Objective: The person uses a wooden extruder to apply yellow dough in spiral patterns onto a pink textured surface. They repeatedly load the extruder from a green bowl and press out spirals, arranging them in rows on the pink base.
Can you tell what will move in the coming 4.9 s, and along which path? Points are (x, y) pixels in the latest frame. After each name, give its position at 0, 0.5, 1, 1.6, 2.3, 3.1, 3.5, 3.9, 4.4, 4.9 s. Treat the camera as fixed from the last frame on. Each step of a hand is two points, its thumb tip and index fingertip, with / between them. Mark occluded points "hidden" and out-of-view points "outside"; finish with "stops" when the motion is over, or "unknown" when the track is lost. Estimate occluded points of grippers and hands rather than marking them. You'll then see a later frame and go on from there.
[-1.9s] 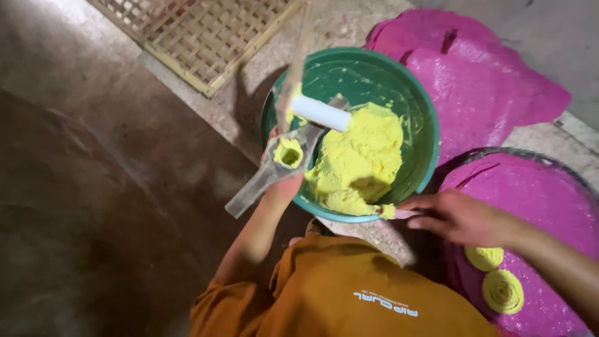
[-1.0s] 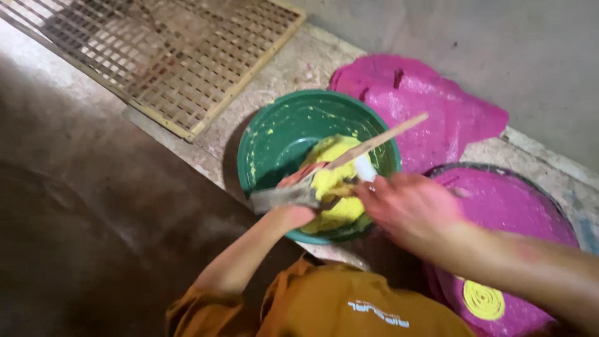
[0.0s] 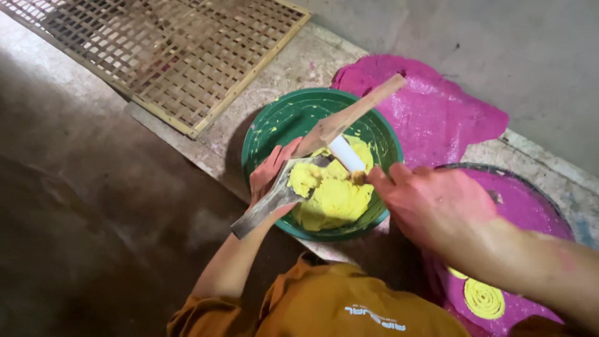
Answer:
wooden dough extruder with plunger: (309, 164) (278, 143) (284, 131) (285, 121) (476, 289) outside (555, 267) (508, 270) (522, 257) (505, 245)
wooden-handled spatula: (356, 177) (369, 166) (335, 181) (328, 192) (318, 182) stops
round tray lined with pink mesh: (505, 239) (505, 239) (505, 239) (505, 239) (505, 239) (485, 246) (473, 234) (504, 242) stops
left hand: (307, 180)/(296, 145) (288, 156)/(272, 131) (301, 144)/(288, 118) (294, 158)/(298, 147) (450, 283)/(473, 273) (440, 196)/(424, 173) (418, 246)/(401, 220) (472, 191)/(484, 178) (474, 186)/(489, 180) (460, 169)/(474, 173)
right hand: (401, 203)/(382, 176) (407, 191)/(383, 171) (357, 197)/(350, 174) (350, 197)/(340, 172) (510, 322)/(543, 299) outside/(571, 299) (560, 330)/(539, 292) (571, 318)/(504, 315) (565, 295)/(530, 318) (538, 282)/(517, 303)

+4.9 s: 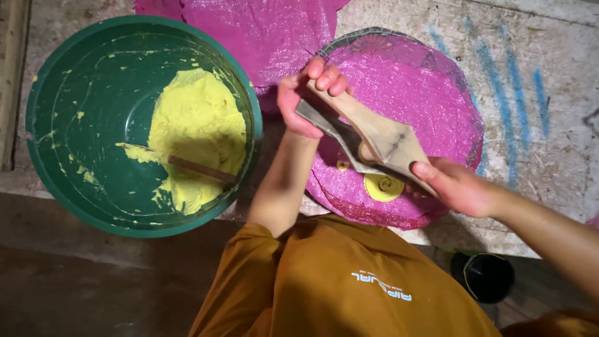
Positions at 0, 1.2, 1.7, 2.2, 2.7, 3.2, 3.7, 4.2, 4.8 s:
wooden dough extruder with plunger: (376, 145) (372, 128) (403, 131) (373, 153) (436, 145) (424, 121) (442, 121) (471, 141) (493, 149)
left hand: (297, 80)/(311, 80) (287, 52)/(306, 57) (314, 57)/(338, 58) (283, 77)/(307, 82) (351, 53)/(390, 61) (371, 139)/(380, 115) (353, 130)/(358, 108) (345, 130)/(348, 116) (215, 97)/(217, 78)
right hand: (416, 166)/(410, 183) (414, 152)/(405, 173) (444, 149)/(440, 174) (416, 172)/(412, 207) (479, 167)/(457, 193) (464, 149)/(443, 170) (480, 152)/(437, 155) (501, 182)/(455, 164) (517, 191)/(463, 174)

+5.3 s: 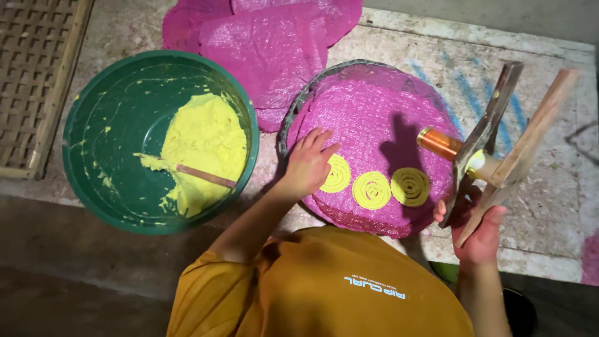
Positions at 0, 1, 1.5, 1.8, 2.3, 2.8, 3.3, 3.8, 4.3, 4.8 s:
wooden dough extruder with plunger: (485, 168) (442, 159) (366, 166) (368, 162) (484, 157) (573, 156) (525, 137) (482, 132) (498, 138) (403, 143)
round tray lined with pink mesh: (373, 148) (372, 150) (381, 157) (381, 157) (374, 144) (412, 135) (410, 130) (402, 132) (393, 138) (396, 130)
left hand: (327, 164)/(339, 143) (309, 181)/(276, 163) (285, 108)/(310, 112) (295, 105)/(329, 107) (318, 141)/(281, 118) (342, 131)/(318, 109) (339, 114)/(306, 89) (327, 133)/(327, 122) (318, 140)/(323, 129) (310, 100)/(333, 73)
right hand: (509, 210)/(457, 186) (475, 194)/(433, 190) (403, 180)/(404, 208) (406, 184)/(406, 202) (531, 199)/(463, 183) outside/(526, 184) (574, 167)/(505, 165) (532, 164)/(471, 159) (537, 174)/(470, 162) (444, 157)/(421, 186)

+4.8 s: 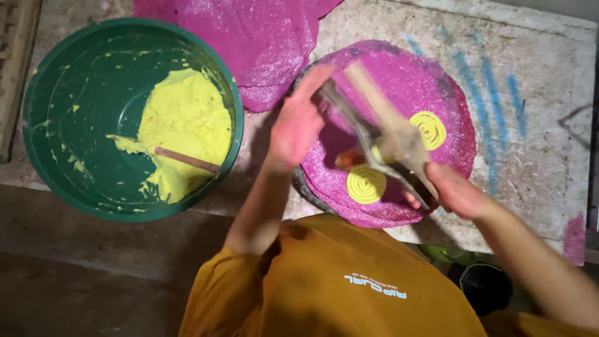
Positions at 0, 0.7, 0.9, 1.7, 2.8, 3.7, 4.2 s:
wooden dough extruder with plunger: (388, 148) (353, 136) (351, 143) (360, 124) (356, 152) (353, 127) (408, 95)
left hand: (292, 108)/(316, 76) (272, 78)/(291, 94) (262, 84)/(285, 99) (265, 62)/(294, 78) (264, 92)/(290, 107) (252, 63)/(277, 82) outside/(343, 24)
right hand: (430, 164)/(405, 191) (384, 153)/(386, 162) (386, 157)/(389, 171) (394, 140)/(399, 152) (393, 164)/(395, 181) (386, 144)/(386, 145) (444, 121)/(438, 120)

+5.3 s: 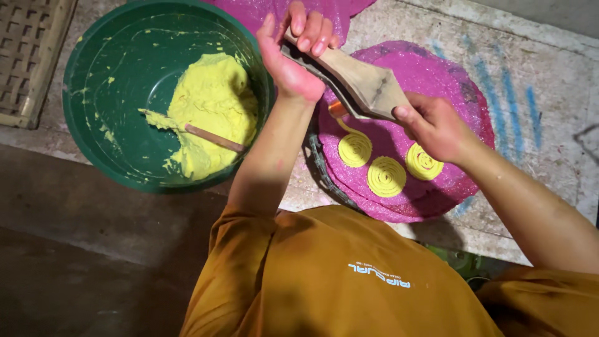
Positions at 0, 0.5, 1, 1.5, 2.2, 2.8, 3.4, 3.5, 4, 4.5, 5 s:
wooden dough extruder with plunger: (365, 89) (359, 145) (371, 160) (405, 149) (443, 156) (456, 150) (447, 150) (447, 150) (395, 144) (199, 284) (23, 209)
left hand: (270, 15)/(294, 36) (268, 81)/(291, 99) (321, 142)/(323, 124) (340, 174)/(338, 165) (359, 165)/(365, 154) (263, 124)/(256, 105) (327, 171)/(332, 156) (327, 171)/(332, 158) (345, 153)/(355, 125) (137, 149)/(124, 110) (62, 163)/(35, 133)
right hand: (397, 109)/(394, 114) (389, 160)/(382, 164) (406, 185)/(390, 180) (432, 183)/(406, 187) (461, 193)/(425, 189) (475, 187)/(439, 179) (465, 184)/(428, 182) (466, 185)/(429, 183) (417, 190)/(419, 162) (249, 293)/(264, 259) (83, 131)/(85, 135)

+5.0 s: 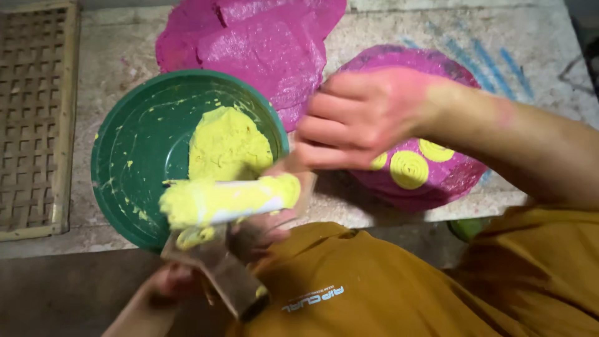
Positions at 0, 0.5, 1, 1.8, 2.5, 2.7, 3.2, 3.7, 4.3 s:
wooden dough extruder with plunger: (225, 229) (150, 212) (161, 227) (207, 202) (219, 199) (228, 200) (212, 192) (159, 170) (105, 154)
wooden-handled spatula: (174, 183) (236, 190) (230, 185) (274, 187) (246, 198) (243, 209) (239, 202) (235, 195) (251, 194)
left hand: (210, 198)/(186, 177) (175, 212)/(145, 204) (187, 219)/(144, 222) (212, 209)/(185, 186) (234, 199)/(208, 173) (242, 209)/(218, 177) (211, 193)/(188, 168) (186, 175)/(152, 160) (147, 170)/(127, 162)
right hand: (306, 131)/(315, 131) (274, 205)/(271, 185) (261, 191)/(232, 182) (302, 182)/(277, 182) (285, 191)/(261, 182) (263, 207)/(255, 199) (253, 202)/(244, 197) (258, 205)/(236, 185) (267, 206)/(248, 191)

